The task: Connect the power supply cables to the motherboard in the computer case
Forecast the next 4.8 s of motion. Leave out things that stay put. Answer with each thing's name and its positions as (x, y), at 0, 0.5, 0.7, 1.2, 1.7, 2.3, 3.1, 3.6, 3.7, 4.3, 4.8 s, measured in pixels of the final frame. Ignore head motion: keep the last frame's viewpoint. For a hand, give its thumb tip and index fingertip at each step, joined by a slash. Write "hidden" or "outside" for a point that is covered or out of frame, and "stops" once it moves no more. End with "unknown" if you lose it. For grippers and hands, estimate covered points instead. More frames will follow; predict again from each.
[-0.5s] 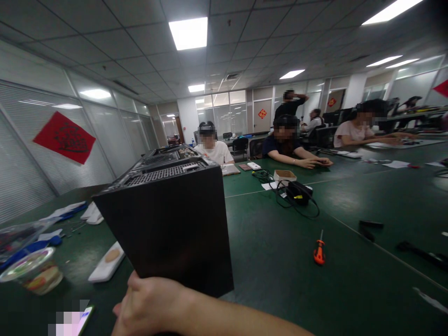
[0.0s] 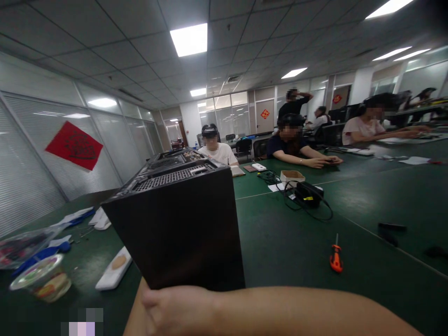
black computer case: (178, 224) (215, 209) (218, 209) (226, 200) (226, 198) (227, 200) (235, 202) stops
multicolored power cable bundle with connector: hidden hidden (243, 213) (243, 213) (243, 213) (243, 213) (233, 227) (245, 211) (248, 209) (259, 211) (259, 219)
right hand: (148, 325)/(158, 320) (216, 307)/(216, 296) (246, 295)/(248, 284) (284, 241)/(277, 239) (272, 225)/(272, 217) (261, 227)/(273, 229) (233, 240)/(234, 230) (249, 225)/(260, 229) (250, 219)/(261, 227) (247, 220)/(259, 223) (245, 216)/(256, 230)

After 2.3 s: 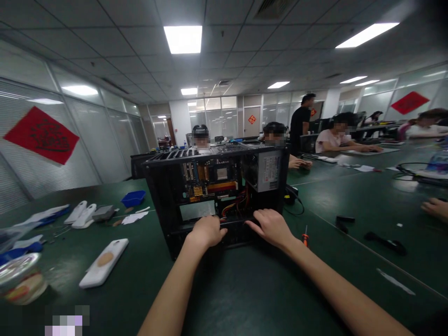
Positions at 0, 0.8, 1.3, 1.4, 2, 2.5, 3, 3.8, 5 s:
black computer case: (218, 196) (229, 193) stops
multicolored power cable bundle with connector: (237, 205) (225, 218) (236, 203) (239, 201) (247, 202) (247, 210) (245, 209) (238, 210) (239, 212)
left hand: (226, 230)/(218, 226) (222, 226)/(223, 223) (239, 215)/(237, 189) (241, 212)/(241, 188) (246, 212)/(248, 184) (242, 217)/(239, 191) (243, 220)/(239, 195) (238, 217)/(242, 194) (243, 227)/(239, 202)
right hand: (247, 221)/(256, 222) (225, 229)/(224, 222) (240, 214)/(248, 218) (241, 208)/(249, 216) (239, 209)/(248, 213) (237, 207)/(244, 219) (239, 216)/(242, 220) (239, 217)/(227, 214) (243, 225)/(241, 225)

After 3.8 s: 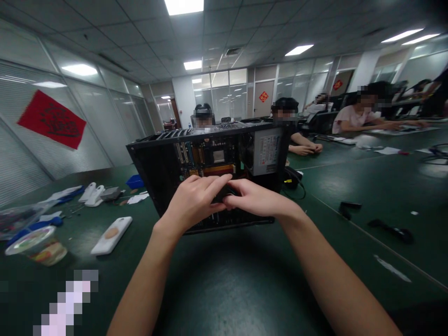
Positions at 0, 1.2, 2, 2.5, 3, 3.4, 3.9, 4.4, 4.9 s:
multicolored power cable bundle with connector: (225, 194) (225, 197) (222, 198) (219, 197) (220, 192) (232, 186) (228, 184) (220, 184) (226, 191)
left hand: (226, 202)/(230, 178) (229, 211)/(226, 186) (227, 211)/(224, 187) (223, 209)/(222, 186) (220, 204)/(221, 177) (219, 189)/(223, 173) (217, 183)/(218, 174) (210, 180)/(210, 173) (215, 190)/(218, 188)
right hand: (226, 202)/(215, 198) (228, 210)/(226, 209) (225, 211)/(222, 208) (219, 208)/(217, 208) (215, 201)/(218, 201) (219, 180)/(220, 180) (215, 177)/(218, 179) (224, 171)/(215, 163) (233, 184)/(226, 180)

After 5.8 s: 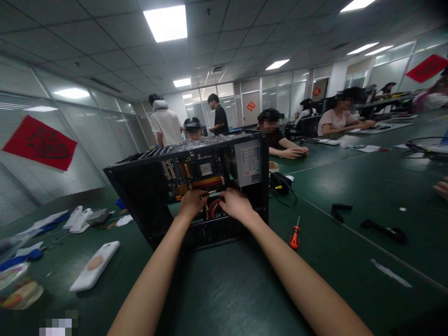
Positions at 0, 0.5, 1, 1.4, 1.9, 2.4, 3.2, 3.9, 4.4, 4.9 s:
left hand: (207, 197)/(209, 192) (207, 197)/(207, 193) (206, 197)/(206, 194) (206, 197)/(205, 193) (213, 201)/(211, 210) (212, 209)/(209, 214) stops

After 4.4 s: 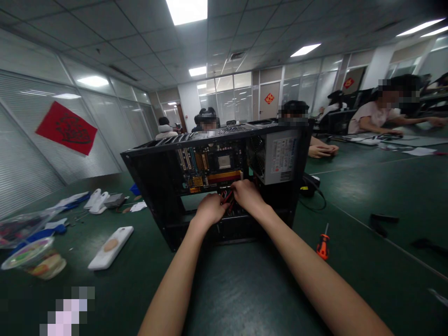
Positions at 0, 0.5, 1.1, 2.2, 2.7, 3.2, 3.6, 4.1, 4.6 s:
left hand: (228, 205)/(224, 209) (227, 204)/(224, 207) (227, 203)/(223, 206) (227, 199)/(223, 204) (221, 190)/(220, 194) stops

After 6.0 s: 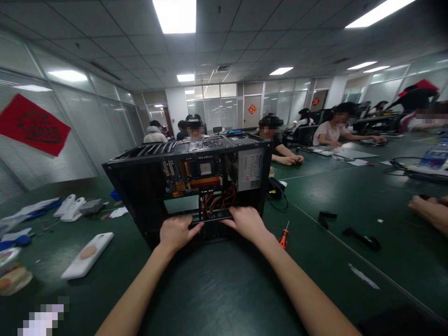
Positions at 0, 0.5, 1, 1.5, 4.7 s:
black computer case: (195, 193) (195, 194) (195, 193) (196, 195) (115, 237)
left hand: (202, 223)/(189, 228) (200, 220)/(189, 225) (197, 223)/(201, 219) (200, 216)/(201, 220) unknown
right hand: (222, 221)/(232, 217) (222, 220)/(233, 216) (234, 218)/(236, 213) (231, 220)/(233, 219) (61, 320)/(74, 325)

